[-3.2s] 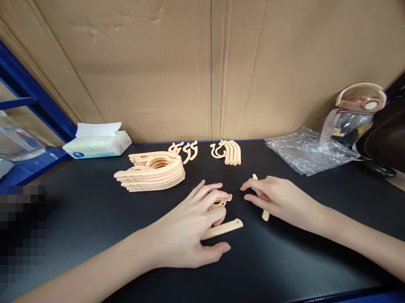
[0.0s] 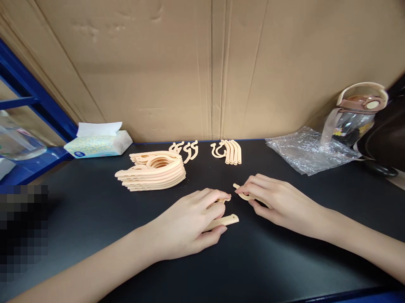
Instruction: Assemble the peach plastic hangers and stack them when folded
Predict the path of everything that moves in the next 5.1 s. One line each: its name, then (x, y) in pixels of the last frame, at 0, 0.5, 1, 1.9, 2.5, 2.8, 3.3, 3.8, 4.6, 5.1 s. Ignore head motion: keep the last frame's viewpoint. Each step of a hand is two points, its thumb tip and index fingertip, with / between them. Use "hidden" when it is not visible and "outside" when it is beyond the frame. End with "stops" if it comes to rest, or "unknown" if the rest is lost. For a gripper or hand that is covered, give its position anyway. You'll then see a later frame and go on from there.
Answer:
peach folding hanger: (218, 219) (218, 219) (218, 218) (217, 212) (218, 209) (218, 209) (222, 209) (224, 211) stops
short peach hanger end piece: (249, 197) (248, 197) (250, 196) (252, 192) (249, 199) (248, 201) (249, 202) (252, 206) (251, 210) (254, 215)
left hand: (221, 225)/(218, 228) (221, 226)/(217, 228) (222, 226)/(218, 228) (221, 216)/(219, 219) (223, 212)/(218, 218) (223, 213)/(220, 220) (225, 215)/(224, 222) (226, 219)/(226, 221) (227, 219)/(224, 225) (228, 221)/(225, 227)
right hand: (252, 198)/(239, 198) (248, 198)/(243, 200) (249, 196)/(247, 200) (255, 197)/(253, 198) (253, 203)/(242, 207) (243, 212)/(238, 211) (241, 210)/(241, 213) (240, 215)/(245, 224) (242, 213)/(249, 220) (244, 215)/(251, 218)

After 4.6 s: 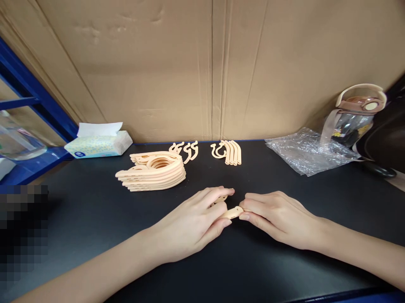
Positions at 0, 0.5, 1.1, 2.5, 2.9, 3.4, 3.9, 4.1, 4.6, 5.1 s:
peach folding hanger: (225, 212) (226, 213) (226, 213) (220, 215) (217, 214) (214, 212) (216, 209) (216, 208) (217, 217) (216, 219)
short peach hanger end piece: (251, 210) (254, 215) (255, 215) (257, 215) (257, 212) (253, 200) (249, 183) (248, 187) (245, 206) (234, 219)
left hand: (227, 219)/(224, 225) (228, 222)/(225, 227) (227, 223)/(223, 224) (223, 210)/(226, 208) (214, 205)/(226, 193) (214, 203)/(221, 201) (217, 205)/(223, 194) (222, 214)/(223, 189) (227, 224)/(226, 191) (230, 233)/(217, 185)
right hand: (242, 213)/(249, 221) (244, 216)/(251, 218) (242, 214)/(256, 223) (247, 211)/(257, 222) (245, 216)/(248, 216) (254, 206)/(251, 208) (256, 196)/(249, 201) (252, 204)/(252, 207) (252, 237)/(258, 224) (261, 242)/(255, 232)

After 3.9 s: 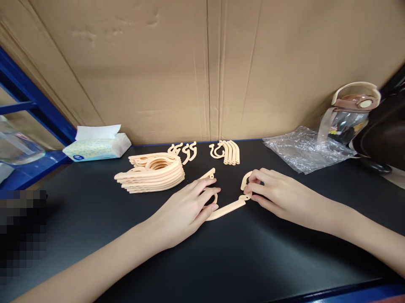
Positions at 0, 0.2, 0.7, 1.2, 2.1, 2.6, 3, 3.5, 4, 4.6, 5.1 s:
peach folding hanger: (215, 208) (215, 207) (216, 216) (215, 218) (213, 209) (216, 205) (219, 201) (220, 200) (220, 200) (234, 206) (232, 214)
short peach hanger end piece: (247, 182) (246, 185) (243, 204) (233, 217) (236, 214) (231, 204) (230, 199) (228, 199) (229, 194) (241, 194) (220, 218)
left hand: (216, 204)/(222, 194) (221, 212)/(222, 188) (226, 223)/(224, 190) (229, 231)/(215, 185) (228, 230)/(219, 189) (224, 224)/(224, 179) (219, 214)/(220, 179) (220, 213)/(221, 181) (206, 193)/(216, 181) (215, 205)/(221, 185) (229, 236)/(228, 188)
right hand: (254, 194)/(248, 200) (250, 202)/(251, 205) (251, 235)/(257, 222) (260, 239)/(253, 230) (257, 218)/(254, 230) (250, 209)/(245, 218) (246, 213)/(239, 214) (246, 214)/(237, 214) (245, 212)/(236, 209) (243, 205)/(238, 198) (247, 239)/(222, 196)

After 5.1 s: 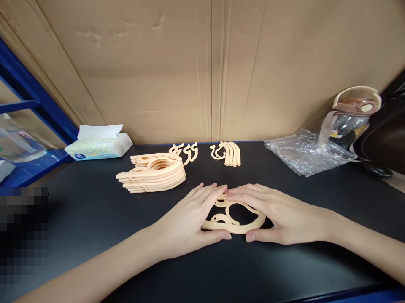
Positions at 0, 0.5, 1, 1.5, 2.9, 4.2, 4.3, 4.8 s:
peach folding hanger: (233, 215) (225, 197) (226, 203) (231, 211) (153, 163) stops
short peach hanger end piece: (221, 219) (215, 202) (214, 210) hidden hidden hidden hidden hidden
left hand: (229, 237)/(229, 189) (220, 213)/(225, 180) (231, 237)/(228, 178) (233, 246)/(235, 185) (161, 171)/(165, 147) (218, 207)/(225, 178) (224, 222)/(232, 191) (221, 223)/(228, 195)
right hand: (248, 241)/(223, 198) (244, 193)/(255, 200) (244, 197)/(248, 204) (246, 217)/(244, 217) (246, 217)/(240, 217) (245, 216)/(238, 217) (245, 214)/(238, 216) (246, 165)/(243, 166)

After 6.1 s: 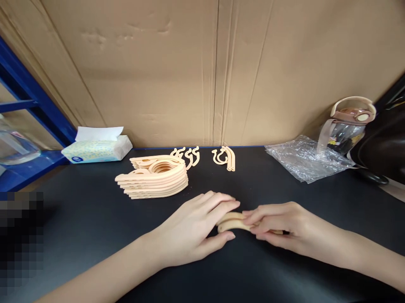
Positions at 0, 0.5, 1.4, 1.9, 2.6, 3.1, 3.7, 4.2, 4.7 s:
pair of long peach hanger arms: (247, 221) (244, 242) stops
peach hanger hook: (217, 161) (217, 161) (208, 176) (216, 215) (217, 221) stops
pair of short peach hanger end pieces: (193, 158) (193, 158) (193, 158) (193, 158) (193, 158) (193, 158) (195, 158) (226, 183) (243, 193)
left hand: (232, 235)/(241, 207) (226, 253)/(242, 231) (219, 216)/(221, 218) (212, 208)/(201, 221) (204, 216)/(198, 228) (206, 215)/(198, 227) (207, 216)/(196, 229) (208, 215)/(198, 227) (209, 213)/(202, 224)
right hand: (260, 236)/(253, 243) (233, 186)/(230, 187) (216, 177)/(216, 181) (219, 224)/(229, 225) (219, 205)/(230, 213) (217, 188)/(216, 188) (193, 174)/(191, 167) (242, 202)/(230, 193) (256, 192)/(251, 193)

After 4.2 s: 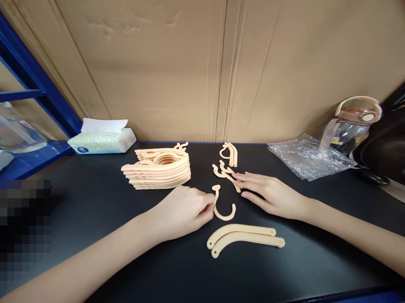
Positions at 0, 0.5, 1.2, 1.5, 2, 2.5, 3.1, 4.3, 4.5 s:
peach hanger hook: (218, 213) (222, 211) (222, 211) (222, 211) (222, 210) (224, 210) (223, 204) (222, 200) (222, 200)
pair of short peach hanger end pieces: (228, 177) (245, 187) (240, 187) (239, 189) (248, 187) (256, 188) (256, 188) (260, 189) (260, 189)
left hand: (210, 205)/(201, 216) (211, 204)/(204, 213) (213, 204)/(204, 212) (212, 203)/(204, 212) (212, 203)/(202, 213) (221, 211)/(217, 212) (217, 205)/(215, 209) (219, 202)/(216, 207) (219, 202)/(216, 207)
right hand: (244, 194)/(231, 186) (257, 186)/(252, 187) (252, 189)/(245, 188) (249, 192)/(244, 191) (256, 188)/(249, 186) (263, 188)/(257, 183) (264, 188)/(258, 182) (258, 245)/(250, 229) (255, 238)/(253, 229)

